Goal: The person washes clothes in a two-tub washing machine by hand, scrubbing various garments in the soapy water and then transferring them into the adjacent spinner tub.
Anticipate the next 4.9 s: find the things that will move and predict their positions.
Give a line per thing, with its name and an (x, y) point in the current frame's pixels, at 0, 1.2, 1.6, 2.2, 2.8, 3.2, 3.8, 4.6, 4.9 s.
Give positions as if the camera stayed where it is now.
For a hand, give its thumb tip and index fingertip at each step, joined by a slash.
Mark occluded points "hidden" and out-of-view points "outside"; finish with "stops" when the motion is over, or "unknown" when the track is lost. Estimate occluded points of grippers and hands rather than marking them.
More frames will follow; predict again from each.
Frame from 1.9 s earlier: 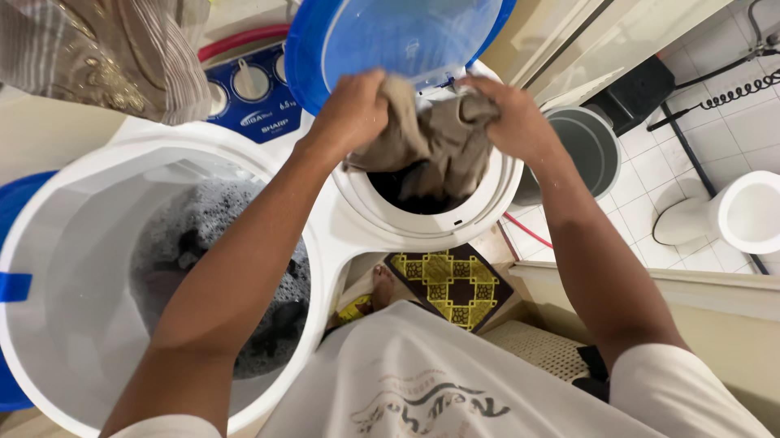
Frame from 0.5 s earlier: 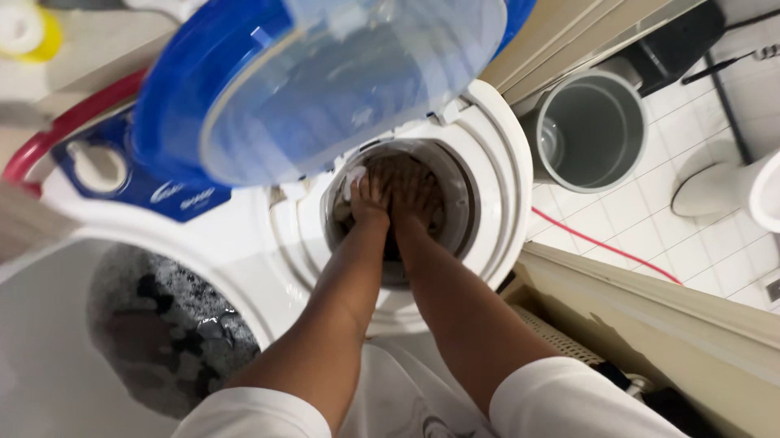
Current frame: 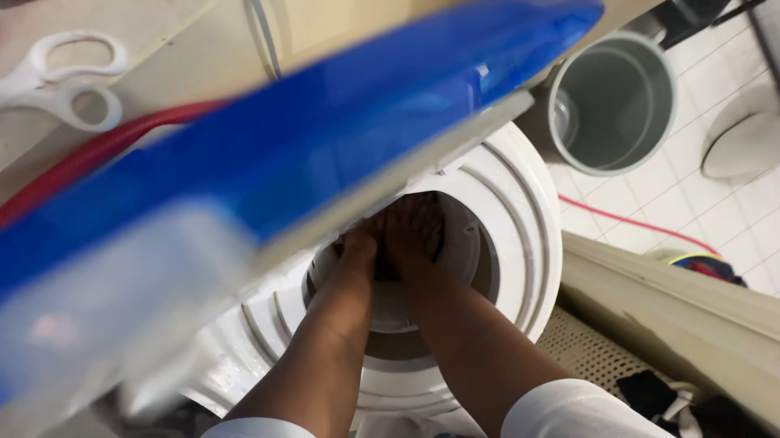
beige garment: (402, 221) hidden (303, 326) stops
mauve pink garment: (137, 404) (137, 404) (129, 437) outside outside outside outside outside outside
left hand: (377, 228)/(371, 210) (199, 405)/(191, 393) outside/(189, 435) outside outside unknown
right hand: (376, 234)/(384, 211) outside outside (154, 420)/(159, 413) outside/(201, 381) outside/(107, 411) outside (157, 397)/(149, 392) outside

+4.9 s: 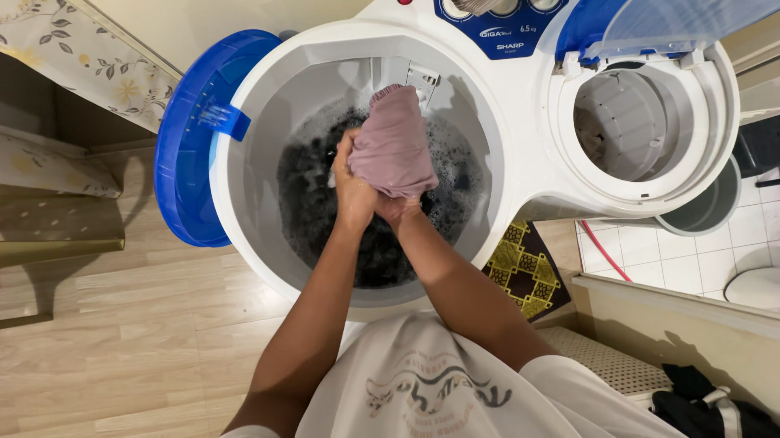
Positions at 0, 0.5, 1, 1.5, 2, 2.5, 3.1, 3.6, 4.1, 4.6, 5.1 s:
mauve pink garment: (394, 144) (418, 157) (400, 174) (394, 209) (489, 128) (680, 132) (605, 141) (594, 142) (584, 146) stops
small dark gray garment: hidden hidden hidden hidden hidden hidden hidden (386, 173) (378, 202) (349, 178) (380, 153)
left hand: (374, 151)/(367, 136) (325, 181)/(382, 180) (366, 154)/(356, 153) (415, 237)/(418, 231) (465, 157)/(458, 90) (677, 71)/(672, 75) (540, 158)/(538, 134) (371, 206)/(335, 192) (396, 241)/(391, 234) (342, 197)/(337, 138) (346, 175)/(336, 152)
right hand: (402, 137)/(376, 123) (441, 117)/(422, 111) (392, 163)/(389, 152) (369, 196)/(370, 193) (519, 109)/(494, 108) (727, 137)/(710, 112) (603, 164)/(603, 127) (555, 167)/(547, 136) (629, 193)/(602, 174) (364, 227)/(362, 187) (423, 148)/(420, 134)

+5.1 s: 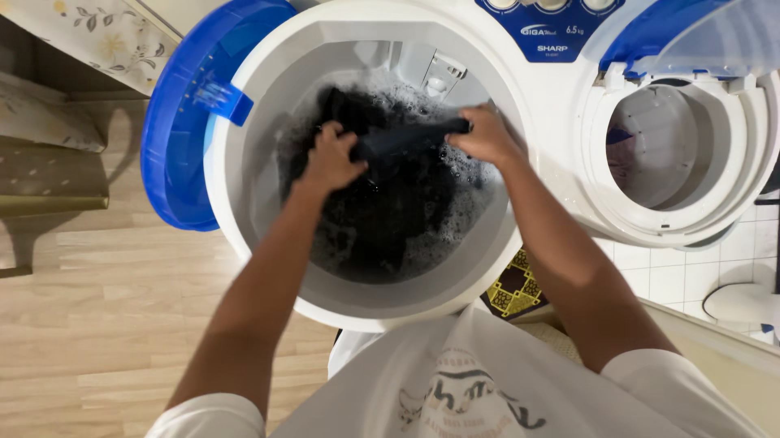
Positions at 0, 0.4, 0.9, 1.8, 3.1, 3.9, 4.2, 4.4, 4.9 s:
small dark gray garment: (402, 144) (412, 194) (434, 146) hidden (399, 165) (438, 167) (664, 160) (719, 142) (621, 152)
blue-gray garment: hidden hidden (437, 194) (400, 166) (417, 243) stops
left hand: (364, 167)/(355, 140) (396, 262)/(394, 234) (376, 239)/(369, 233) (380, 227)/(383, 215) (357, 176)/(383, 180) (444, 180)/(431, 164) (673, 138)/(651, 121) outside/(766, 119) (401, 100)/(402, 93)
right hand: (453, 145)/(450, 128) (436, 224)/(443, 214) (454, 173)/(447, 161) (422, 199)/(430, 173) (399, 126)/(389, 135) (496, 133)/(467, 143) outside outside (645, 204)/(626, 195)

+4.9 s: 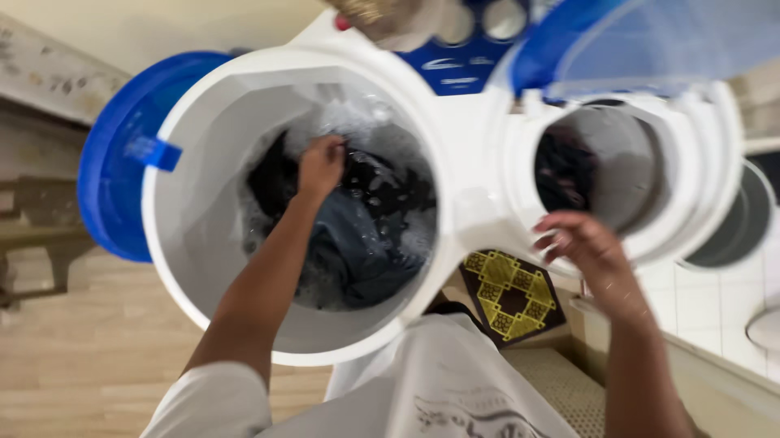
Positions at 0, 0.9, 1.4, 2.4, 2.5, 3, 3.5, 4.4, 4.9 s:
black garment with white pocket: (278, 176) (334, 237) (209, 166) (348, 232) (340, 231) (307, 204) (238, 141) (249, 196) (296, 184)
left hand: (341, 145)/(342, 138) (346, 221)/(344, 218) outside/(46, 143) (349, 275)/(338, 236) (364, 272)/(333, 225) (269, 166)/(273, 157) outside (347, 256)/(288, 198) (275, 200)/(261, 169)
right hand: (562, 238)/(546, 228) (383, 255)/(384, 229) (319, 172)/(319, 117) (377, 240)/(380, 238) (346, 229)/(355, 229) (366, 252)/(381, 172) (337, 202)/(351, 160) (243, 203)/(210, 185) (383, 193)/(362, 184)

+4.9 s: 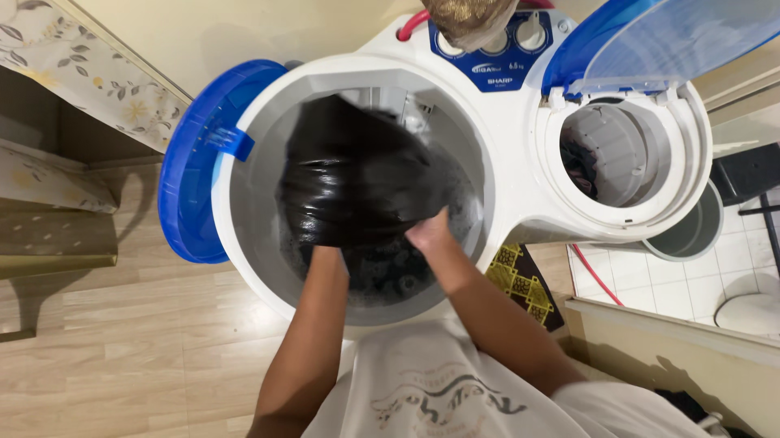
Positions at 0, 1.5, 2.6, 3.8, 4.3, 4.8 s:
black garment with white pocket: (360, 170) (391, 193) (543, 139) (632, 169) (620, 172) (570, 181)
left hand: (352, 178)/(329, 157) (373, 195)/(356, 168) (480, 164)/(481, 106) (590, 185)/(596, 173) (590, 184)/(614, 148) (538, 207)/(572, 162)
right hand: (434, 178)/(415, 172) (395, 171)/(373, 172) (625, 147)/(600, 134) (651, 174)/(668, 117) (601, 217)/(616, 170) (568, 213)/(583, 164)

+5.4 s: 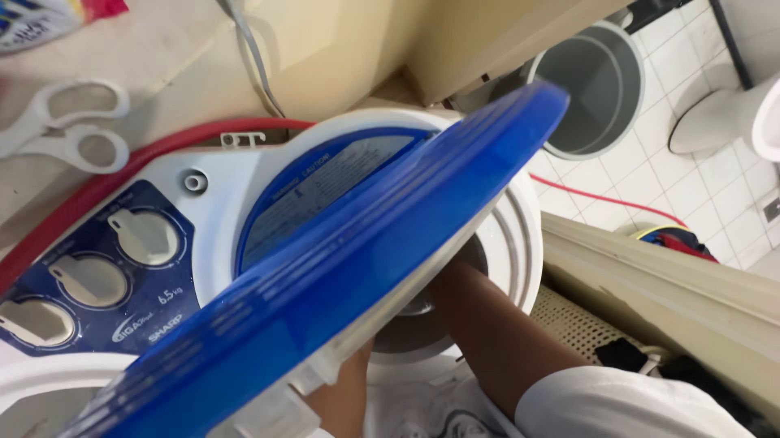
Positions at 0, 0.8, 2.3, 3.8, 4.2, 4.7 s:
black garment with white pocket: (352, 232) (325, 245) stops
left hand: (370, 204)/(369, 174) (321, 389)/(329, 331) outside unknown
right hand: (389, 232)/(385, 199) (400, 254)/(386, 213) outside (304, 403)/(295, 363) (442, 317)/(440, 305) (447, 432)/(426, 405)

